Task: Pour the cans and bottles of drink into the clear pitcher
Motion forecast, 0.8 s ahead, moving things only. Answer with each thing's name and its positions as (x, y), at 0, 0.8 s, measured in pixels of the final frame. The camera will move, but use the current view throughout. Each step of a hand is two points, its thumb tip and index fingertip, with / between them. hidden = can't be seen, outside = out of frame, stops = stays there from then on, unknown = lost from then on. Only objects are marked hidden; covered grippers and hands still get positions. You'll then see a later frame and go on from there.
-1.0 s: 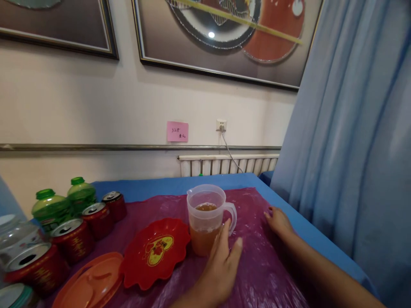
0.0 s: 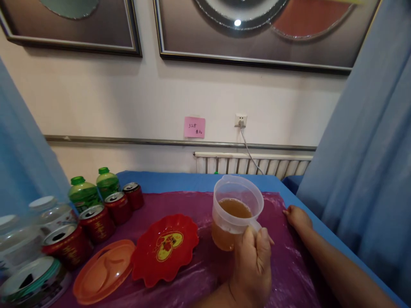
clear plastic pitcher: (235, 214) (225, 212)
left hand: (261, 231)/(268, 244) (240, 220)/(245, 241)
right hand: (284, 210)/(287, 216) (313, 233)/(320, 232)

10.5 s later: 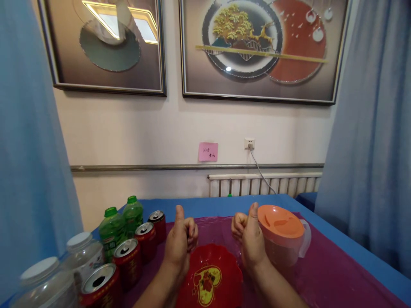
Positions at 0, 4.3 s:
left hand: (182, 205)/(190, 236) (214, 266)/(206, 243)

